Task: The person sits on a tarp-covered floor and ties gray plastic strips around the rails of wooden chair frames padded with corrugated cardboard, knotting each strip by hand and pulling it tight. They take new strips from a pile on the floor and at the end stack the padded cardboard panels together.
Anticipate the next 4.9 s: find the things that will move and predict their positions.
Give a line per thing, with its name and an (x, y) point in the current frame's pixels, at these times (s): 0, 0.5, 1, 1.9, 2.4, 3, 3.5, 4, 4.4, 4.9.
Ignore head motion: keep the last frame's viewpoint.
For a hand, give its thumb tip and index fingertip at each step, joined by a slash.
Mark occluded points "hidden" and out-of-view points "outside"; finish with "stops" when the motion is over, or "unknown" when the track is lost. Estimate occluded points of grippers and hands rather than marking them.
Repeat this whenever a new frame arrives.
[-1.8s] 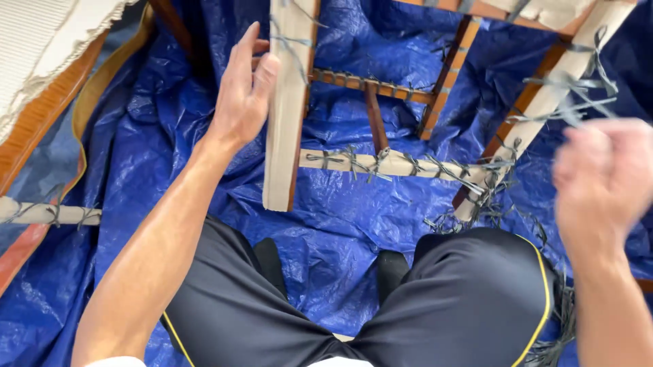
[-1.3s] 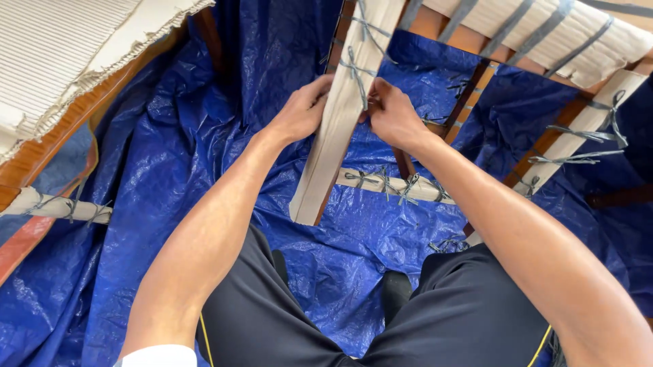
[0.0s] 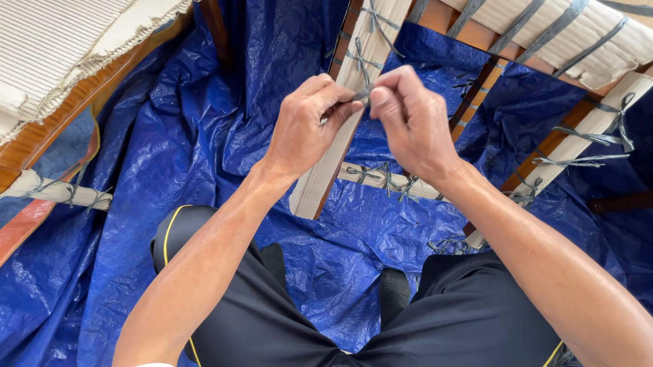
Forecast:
gray plastic strip: (360, 96) (352, 100) (343, 99) (352, 113) (355, 101) (348, 89) (354, 91) (348, 80) (350, 87) (343, 96)
left hand: (358, 106)/(353, 98) (353, 103)/(350, 98) (364, 133)/(367, 122) (350, 102)/(351, 95) (351, 81)/(359, 93) (323, 61)/(332, 65) (360, 94)/(356, 83) (356, 82)/(343, 84) (343, 95)/(346, 87) (349, 95)/(341, 97)
right hand: (376, 91)/(377, 92) (362, 109)/(362, 103) (359, 106)/(357, 96) (358, 104)/(358, 98) (357, 103)/(361, 99) (378, 121)/(379, 120) (360, 88)/(369, 90) (353, 99)/(355, 90) (357, 91)/(358, 91) (352, 103)/(350, 95)

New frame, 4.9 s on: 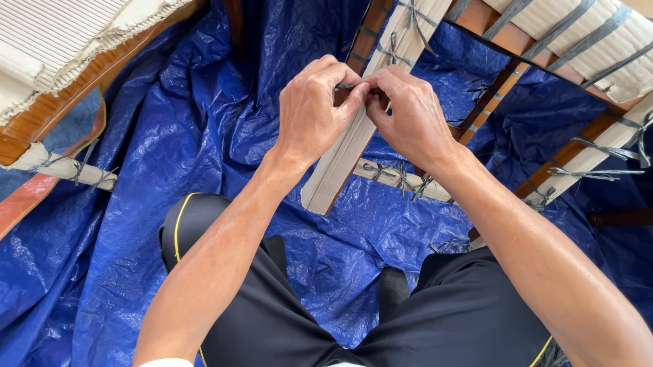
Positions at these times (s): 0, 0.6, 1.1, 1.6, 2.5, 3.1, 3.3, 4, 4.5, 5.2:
gray plastic strip: (359, 88) (368, 94) (366, 84) (363, 83) (368, 83) stops
gray plastic strip: hidden hidden hidden hidden hidden hidden hidden (501, 265) (622, 245) (393, 104)
left hand: (365, 87)/(356, 89) (358, 93)/(360, 83) (363, 87)/(355, 82) (362, 81)/(365, 72) (354, 65)/(348, 65) (360, 125)/(350, 91) (357, 137)/(336, 93) (318, 129)/(310, 126) (351, 139)/(348, 98) (348, 82)/(356, 67)
right hand: (368, 95)/(366, 87) (363, 95)/(366, 90) (367, 84)/(376, 78) (369, 85)/(379, 81) (377, 96)/(386, 91) (538, 129)/(539, 132) (553, 237)/(545, 241) (487, 268)/(488, 267) (623, 245)/(616, 250) (407, 106)/(406, 105)

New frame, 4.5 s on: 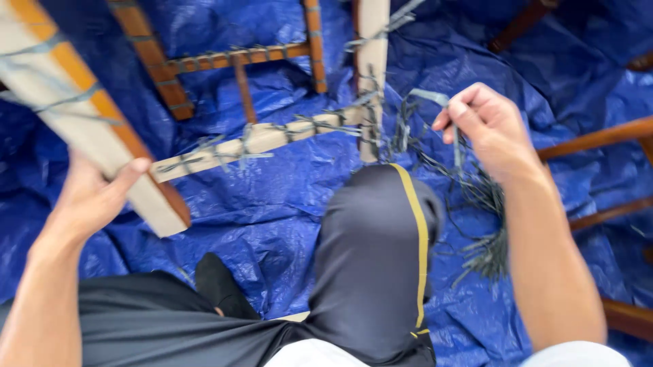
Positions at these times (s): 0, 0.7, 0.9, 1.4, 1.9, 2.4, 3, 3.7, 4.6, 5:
gray plastic strip: (449, 106) (161, 103) (180, 113) (158, 126) (83, 150) (82, 154) (74, 154) (62, 168) (107, 158) (102, 153)
left hand: (144, 164)/(111, 125) (98, 108)/(97, 87) (117, 96)/(141, 90) (82, 116)/(86, 130) (80, 159)/(61, 140) (101, 153)/(94, 146) (81, 150)/(83, 153) (99, 177)/(74, 169) (93, 156)/(96, 154) (87, 137)/(122, 147)
right hand: (449, 106)/(448, 113) (174, 96)/(175, 95) (163, 103)/(158, 104) (176, 123)/(189, 130) (91, 157)/(115, 153) (71, 151)/(96, 148) (96, 151)/(96, 144) (101, 155)/(94, 149) (112, 165)/(91, 157) (103, 162)/(86, 159)

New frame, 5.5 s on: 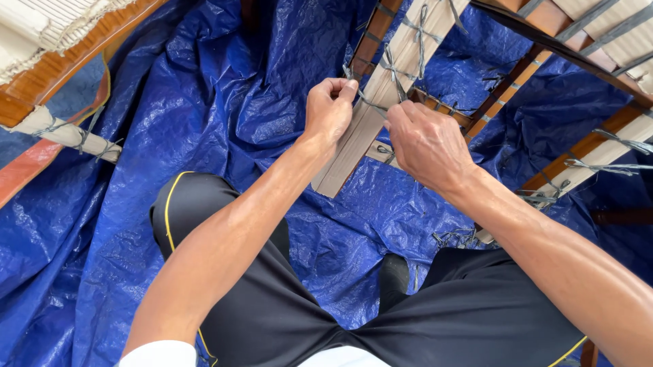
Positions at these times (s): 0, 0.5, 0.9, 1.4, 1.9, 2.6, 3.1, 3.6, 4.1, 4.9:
gray plastic strip: (369, 103) (375, 107) (373, 100) (364, 105) (365, 107) (356, 114) (360, 123) (368, 111) (360, 119) (363, 122)
left hand: (354, 82)/(355, 90) (369, 94)/(362, 81) (377, 106)/(368, 105) (353, 105)/(360, 89) (361, 117)/(356, 115) (349, 85)/(356, 86) (358, 117)/(366, 108) (364, 109)/(362, 99) (349, 125)/(347, 124) (361, 115)/(362, 109)
right hand: (386, 124)/(399, 126) (386, 111)/(398, 114) (380, 102)/(387, 99) (374, 112)/(376, 108) (373, 105)/(377, 101) (369, 115)/(365, 113) (375, 118)/(366, 116) (372, 113)/(370, 113) (373, 110)/(367, 110) (369, 123)/(370, 115)

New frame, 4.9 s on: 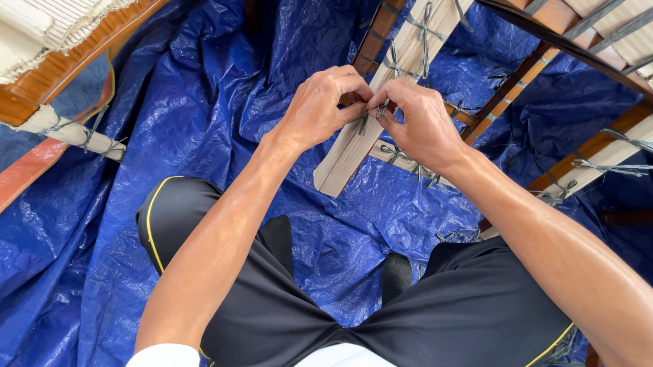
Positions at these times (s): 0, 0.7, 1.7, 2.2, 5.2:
gray plastic strip: (368, 114) (377, 106) (378, 103) (382, 102) (391, 109)
left hand: (366, 107)/(368, 100) (370, 99)/(368, 93) (367, 98)/(367, 90) (366, 91)/(369, 82) (392, 130)/(395, 117)
right hand: (375, 115)/(376, 107) (381, 113)/(389, 102) (386, 117)/(391, 108) (397, 125)/(408, 103) outside

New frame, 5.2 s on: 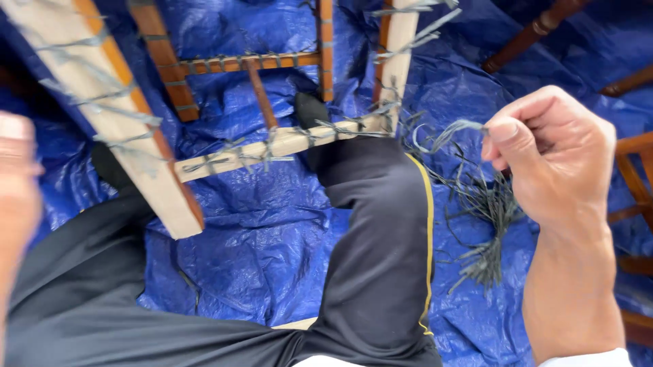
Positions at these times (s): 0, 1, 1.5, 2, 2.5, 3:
gray plastic strip: (461, 127) (237, 193) (141, 149) (72, 144) (138, 195) (127, 208)
left hand: (61, 156)/(55, 141) (94, 200)/(103, 189) (155, 137)/(187, 144) (89, 144)/(105, 136) (164, 180)/(151, 169) (132, 186)/(124, 179)
right hand: (500, 112)/(500, 132) (262, 191)/(260, 202) (206, 159)/(203, 163) (197, 160)/(202, 170) (132, 180)/(152, 175) (158, 189)/(149, 182)

